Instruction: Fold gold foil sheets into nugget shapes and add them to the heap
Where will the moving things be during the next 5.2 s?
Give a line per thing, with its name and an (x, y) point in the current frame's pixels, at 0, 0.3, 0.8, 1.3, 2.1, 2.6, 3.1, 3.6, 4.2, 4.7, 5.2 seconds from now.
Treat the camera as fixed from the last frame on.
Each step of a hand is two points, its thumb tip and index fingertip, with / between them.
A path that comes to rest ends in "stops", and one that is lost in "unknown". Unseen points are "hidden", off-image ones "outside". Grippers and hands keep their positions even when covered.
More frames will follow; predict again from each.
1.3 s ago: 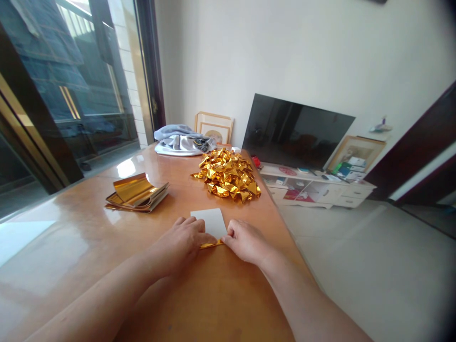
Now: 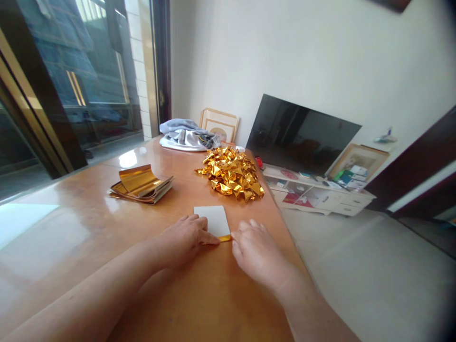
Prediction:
gold foil sheet with white back: (213, 223) (213, 223) (212, 224) (212, 222) (212, 223) (212, 225) (211, 225) (221, 208) (210, 208) (212, 214) (209, 221)
left hand: (208, 242)/(220, 249) (205, 241)/(219, 248) (200, 239)/(212, 244) (200, 242)/(211, 246) (196, 244)/(211, 247) unknown
right hand: (235, 241)/(236, 247) (229, 251)/(224, 251) (224, 255)/(216, 249) (217, 260)/(208, 254) (208, 264)/(195, 260) (237, 248)/(230, 254) (230, 239)/(227, 240) (226, 223)/(229, 224) (225, 222)/(225, 225) (225, 231)/(219, 223) (226, 238)/(223, 242)

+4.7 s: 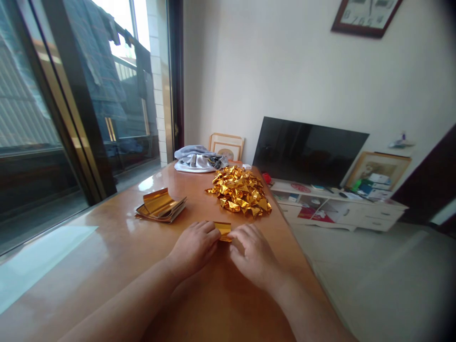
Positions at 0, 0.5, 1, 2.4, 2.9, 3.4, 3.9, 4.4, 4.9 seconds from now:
left hand: (219, 242)/(217, 246) (213, 258)/(215, 259) (209, 254)/(212, 257) (208, 252)/(210, 253) (212, 251)/(227, 258) (213, 255)/(228, 260) (211, 259)/(222, 266) stops
right hand: (235, 247)/(228, 239) (236, 254)/(234, 258) (233, 251)/(232, 252) (233, 250)/(235, 247) (233, 251)/(235, 246) (233, 250)/(237, 245) (240, 247)/(234, 248) (246, 263)/(237, 264) (237, 266)/(227, 260)

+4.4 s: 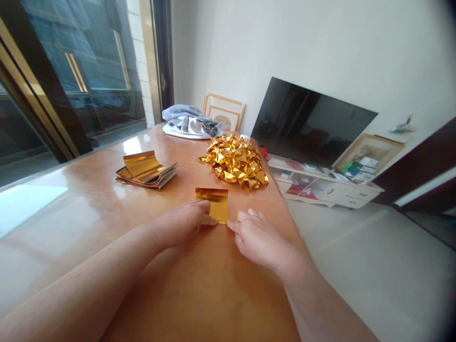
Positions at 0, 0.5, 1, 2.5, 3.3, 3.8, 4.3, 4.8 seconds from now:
gold foil sheet with white back: (214, 206) (214, 205) (213, 207) (211, 208) (213, 206) (213, 206) (211, 206) (222, 196)
left hand: (209, 227)/(213, 234) (206, 225)/(215, 231) (197, 220)/(203, 226) (195, 222)/(202, 222) (194, 221)/(200, 221) (199, 221)/(198, 222) (199, 222)/(198, 221) (207, 198)/(202, 201)
right hand: (239, 231)/(229, 232) (229, 233)/(219, 228) (223, 235)/(217, 224) (221, 242)/(201, 226) (241, 240)/(225, 226) (245, 238)/(231, 228) (226, 217)/(225, 221) (227, 212)/(230, 215)

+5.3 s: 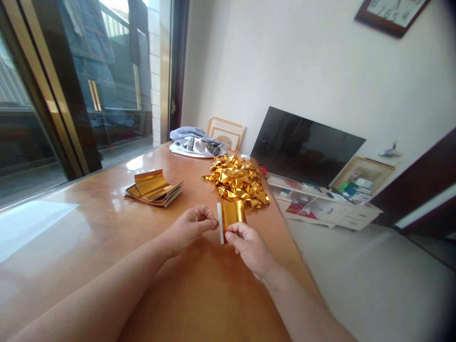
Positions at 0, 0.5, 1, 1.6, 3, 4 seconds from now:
gold foil sheet with white back: (231, 217) (226, 229) (222, 213) (226, 229) (220, 231) (221, 231)
left hand: (220, 224)/(214, 223) (228, 233)/(225, 229) (214, 218)/(215, 219) (218, 240)/(216, 243) (209, 240)/(208, 245) (208, 240)/(209, 241)
right hand: (226, 235)/(225, 237) (219, 238)/(219, 243) (243, 217)/(234, 221) (243, 222)/(243, 214) (233, 242)/(233, 247) (233, 240)/(234, 242)

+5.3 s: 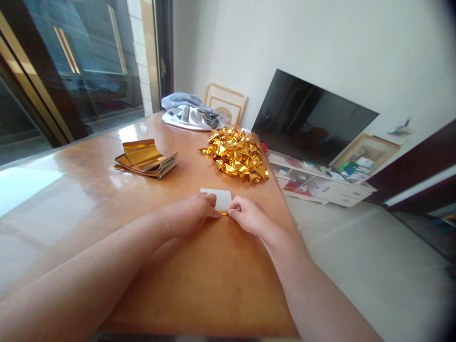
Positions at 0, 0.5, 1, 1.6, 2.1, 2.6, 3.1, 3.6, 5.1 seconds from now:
left hand: (215, 217)/(220, 224) (213, 218)/(218, 223) (212, 219)/(218, 224) (212, 221)/(216, 224) (205, 213)/(210, 217) (198, 214)/(205, 215) (198, 213)/(205, 213) (203, 207)/(202, 211) (195, 209)/(198, 211)
right hand: (230, 212)/(232, 213) (238, 211)/(234, 213) (244, 231)/(232, 217) (232, 226)/(226, 225) (226, 226)/(222, 218) (225, 231)/(215, 210) (225, 234)/(204, 211) (224, 234)/(203, 215) (232, 206)/(231, 208)

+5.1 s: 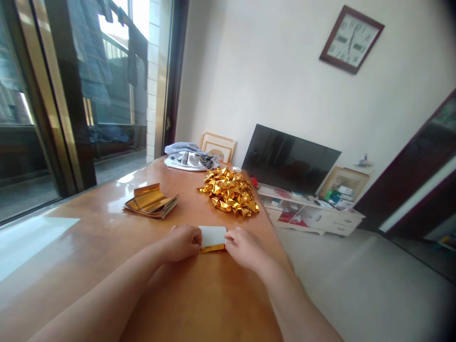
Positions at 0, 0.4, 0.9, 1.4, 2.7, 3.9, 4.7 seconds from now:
gold foil sheet with white back: (212, 238) (214, 241) (213, 241) (226, 229) (210, 266) stops
left hand: (196, 247)/(198, 249) (204, 229)/(200, 234) (206, 223)/(196, 234) (212, 224)/(203, 235) (205, 247)/(208, 243) (200, 258)/(202, 268) (202, 255)/(211, 262)
right hand: (230, 242)/(229, 244) (229, 244)/(229, 247) (223, 257)/(225, 250) (226, 237)/(227, 242) (225, 251)/(224, 243) (224, 262)/(216, 256) (222, 264)/(213, 251)

